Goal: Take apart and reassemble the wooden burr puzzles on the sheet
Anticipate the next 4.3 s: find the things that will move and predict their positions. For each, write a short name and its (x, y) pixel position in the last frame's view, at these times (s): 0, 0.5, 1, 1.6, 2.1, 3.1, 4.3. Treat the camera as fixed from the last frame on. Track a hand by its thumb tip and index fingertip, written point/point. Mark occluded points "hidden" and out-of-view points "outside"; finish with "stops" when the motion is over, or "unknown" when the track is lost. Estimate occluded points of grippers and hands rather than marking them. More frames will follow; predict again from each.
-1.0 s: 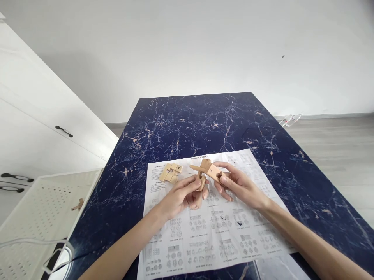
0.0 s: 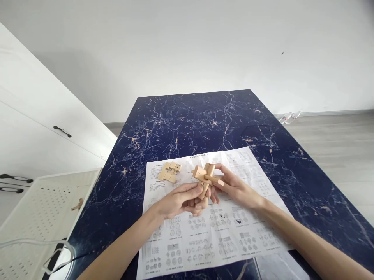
wooden burr puzzle of flat slotted planks: (207, 177) (208, 183) (218, 159) (245, 156) stops
small wooden burr puzzle of notched blocks: (169, 172) (169, 172) (169, 172) (169, 172) (172, 171) (191, 191) (195, 177)
left hand: (206, 188)/(208, 201) (205, 192)/(208, 209) (192, 176)/(204, 193) (204, 189)/(200, 195) (185, 177)/(179, 161) (200, 216)/(199, 176) (188, 168)/(193, 176)
right hand: (212, 180)/(207, 175) (215, 187)/(212, 197) (221, 167)/(219, 175) (223, 163)/(225, 167) (214, 173)/(216, 178) (203, 191)/(203, 189) (210, 178)/(211, 179)

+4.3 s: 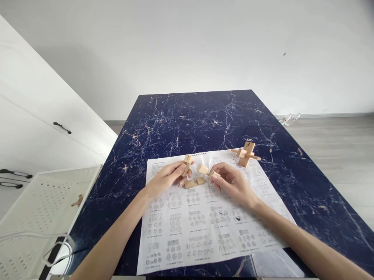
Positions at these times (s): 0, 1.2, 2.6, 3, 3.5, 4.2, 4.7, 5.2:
small wooden burr puzzle of notched blocks: (196, 174) (199, 175) (202, 185) (203, 188) (201, 182) (196, 175) (185, 167) (186, 167)
left hand: (189, 165)/(194, 174) (191, 167)/(192, 163) (212, 197)/(209, 177) (216, 201)/(215, 184) (213, 199)/(210, 176) (204, 187)/(204, 170) (197, 177)/(191, 158) (198, 179)/(191, 158)
right hand: (210, 176)/(212, 176) (215, 171)/(213, 175) (208, 181)/(217, 191) (209, 180)/(220, 198) (209, 175)/(218, 193) (209, 178)/(212, 184) (205, 182)/(204, 179) (218, 172)/(211, 177)

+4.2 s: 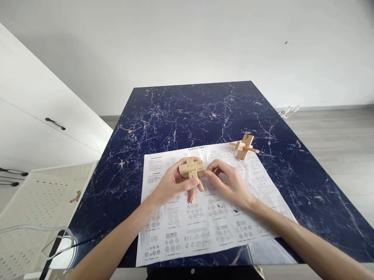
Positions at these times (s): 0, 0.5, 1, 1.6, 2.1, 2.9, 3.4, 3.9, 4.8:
small wooden burr puzzle of notched blocks: (192, 170) (181, 161) (182, 162) (196, 172) (198, 177) (199, 181) (199, 183) (223, 155) (223, 155)
left hand: (200, 181)/(201, 164) (194, 172)/(187, 152) (194, 173)/(187, 152) (205, 185)/(200, 162) (206, 193)/(203, 164) (207, 201)/(208, 169) (208, 199)/(206, 167) (199, 171)/(196, 159) (201, 182)/(194, 188)
right hand: (206, 172)/(209, 177) (202, 176)/(201, 173) (214, 166)/(208, 171) (210, 172)/(197, 175) (206, 183)/(193, 172) (206, 178)/(204, 177) (206, 172)/(215, 193) (212, 168)/(205, 165) (203, 176)/(201, 184)

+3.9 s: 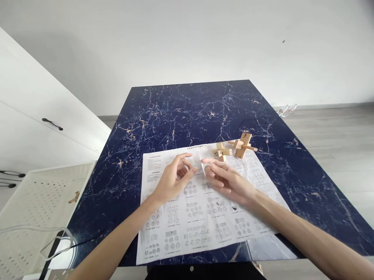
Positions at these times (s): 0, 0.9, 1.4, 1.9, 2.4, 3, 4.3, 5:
left hand: (198, 169)/(194, 158) (200, 181)/(193, 187) (200, 181)/(194, 186) (200, 181)/(194, 186) (199, 181)/(194, 186) (199, 181)/(194, 186) (198, 181)/(199, 183) (199, 181)/(200, 183)
right hand: (211, 166)/(203, 164) (202, 175)/(200, 182) (202, 175)/(199, 182) (203, 175)/(199, 181) (203, 175)/(200, 182) (202, 175)/(200, 182) (259, 137)/(260, 164) (246, 144)/(258, 162)

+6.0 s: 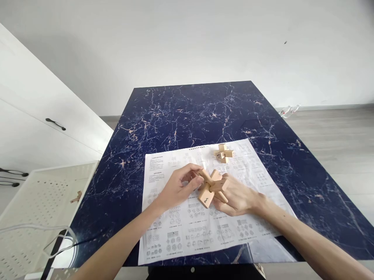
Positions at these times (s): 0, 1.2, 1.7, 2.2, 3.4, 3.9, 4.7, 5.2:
wooden burr puzzle of flat slotted planks: (212, 187) (200, 175) (206, 184) (178, 158) (201, 166) (200, 173) (206, 192) (192, 177)
left hand: (205, 177)/(205, 178) (205, 200)/(202, 160) (216, 214)/(209, 166) (189, 178)/(177, 145) (201, 180)/(189, 154) (202, 171)/(202, 185) (209, 183)/(192, 200) (183, 165)/(177, 178)

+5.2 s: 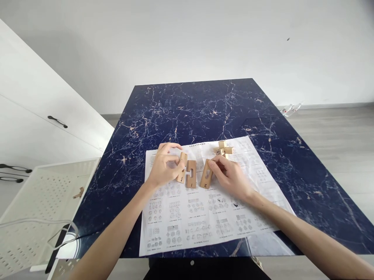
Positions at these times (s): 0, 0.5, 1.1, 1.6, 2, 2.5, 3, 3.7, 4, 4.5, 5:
wooden burr puzzle of flat slotted planks: (192, 173) (190, 175) (188, 177) (163, 156) (152, 159) stops
small wooden burr puzzle of notched blocks: (223, 150) (223, 150) (223, 150) (223, 150) (223, 150) (223, 150) (211, 155) (207, 158) (201, 167) (198, 171) (197, 172)
left hand: (183, 161)/(177, 174) (178, 161)/(178, 161) (201, 193)/(198, 170) (171, 152)/(165, 147) (193, 167)/(193, 167) (197, 173)/(196, 175) (197, 172)/(196, 173) (197, 171)/(198, 162) (202, 177)/(195, 148) (204, 183)/(204, 158) (204, 183)/(204, 168)
right hand: (210, 162)/(211, 170) (206, 171)/(202, 168) (209, 174)/(201, 170) (207, 174)/(201, 173) (206, 171)/(203, 169) (210, 163)/(210, 151) (206, 168)/(206, 168) (205, 169)/(201, 165) (205, 176)/(204, 180) (205, 180)/(203, 172) (206, 179)/(203, 174)

